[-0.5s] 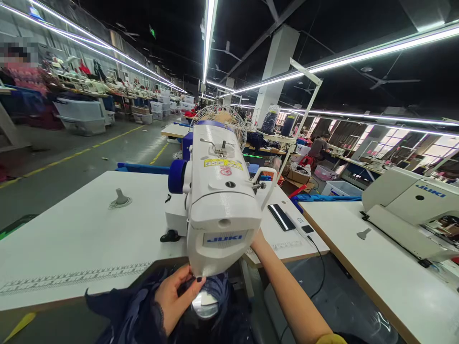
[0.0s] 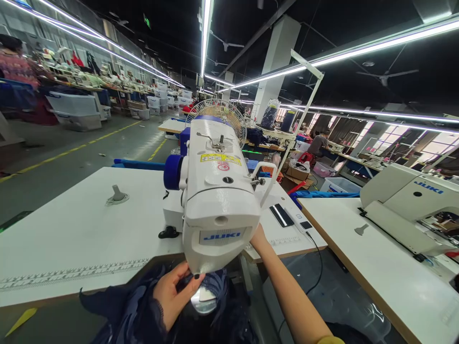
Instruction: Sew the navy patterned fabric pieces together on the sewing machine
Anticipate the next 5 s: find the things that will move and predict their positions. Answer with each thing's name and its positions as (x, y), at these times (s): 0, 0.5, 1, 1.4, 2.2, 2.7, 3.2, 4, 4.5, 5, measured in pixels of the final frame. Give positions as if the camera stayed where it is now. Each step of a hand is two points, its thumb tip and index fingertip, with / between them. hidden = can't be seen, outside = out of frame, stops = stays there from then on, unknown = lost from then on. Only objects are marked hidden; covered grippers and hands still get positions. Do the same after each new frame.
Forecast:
left hand: (203, 272)/(203, 264) (203, 271)/(203, 270) (205, 272)/(204, 271) (205, 272)/(203, 273) (206, 271)/(205, 272) (202, 266)/(203, 258) (201, 264)/(200, 251) (204, 263)/(201, 253) (204, 262)/(201, 257) (196, 260)/(194, 263)
right hand: (238, 220)/(237, 220) (235, 237)/(230, 238) (222, 269)/(222, 266) (217, 278)/(212, 277) (211, 272)/(213, 251) (227, 269)/(222, 263) stops

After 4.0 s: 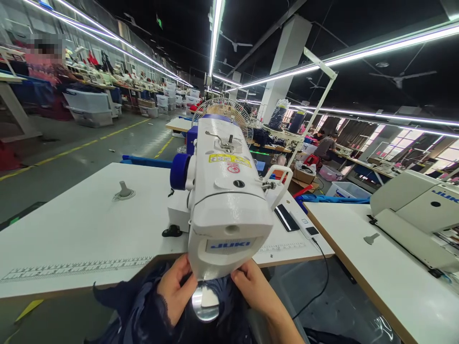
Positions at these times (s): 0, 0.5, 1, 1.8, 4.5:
navy patterned fabric: (184, 323) (183, 322) (181, 319) outside (196, 330)
left hand: (208, 267)/(205, 256) (208, 265)/(204, 259) (200, 263)/(197, 265) (182, 282)/(182, 289) (181, 302)/(184, 292)
right hand: (233, 273)/(231, 269) (233, 275)/(231, 270) (231, 275)/(228, 269) (223, 274)/(222, 266) (226, 300)/(223, 293)

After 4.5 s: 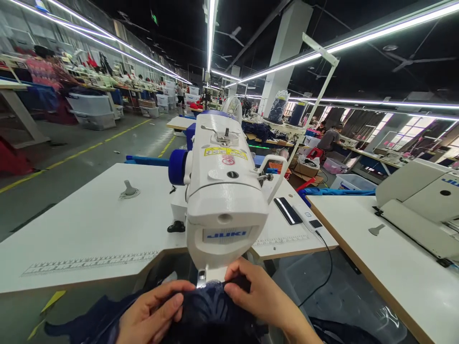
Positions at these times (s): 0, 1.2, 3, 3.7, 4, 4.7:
navy patterned fabric: (201, 317) (192, 309) (194, 313) (193, 311) stops
left hand: (186, 291)/(190, 282) (212, 265)/(211, 256) (210, 265)/(207, 263) (205, 263)/(202, 249) (204, 262)/(201, 246) (206, 261)/(204, 249)

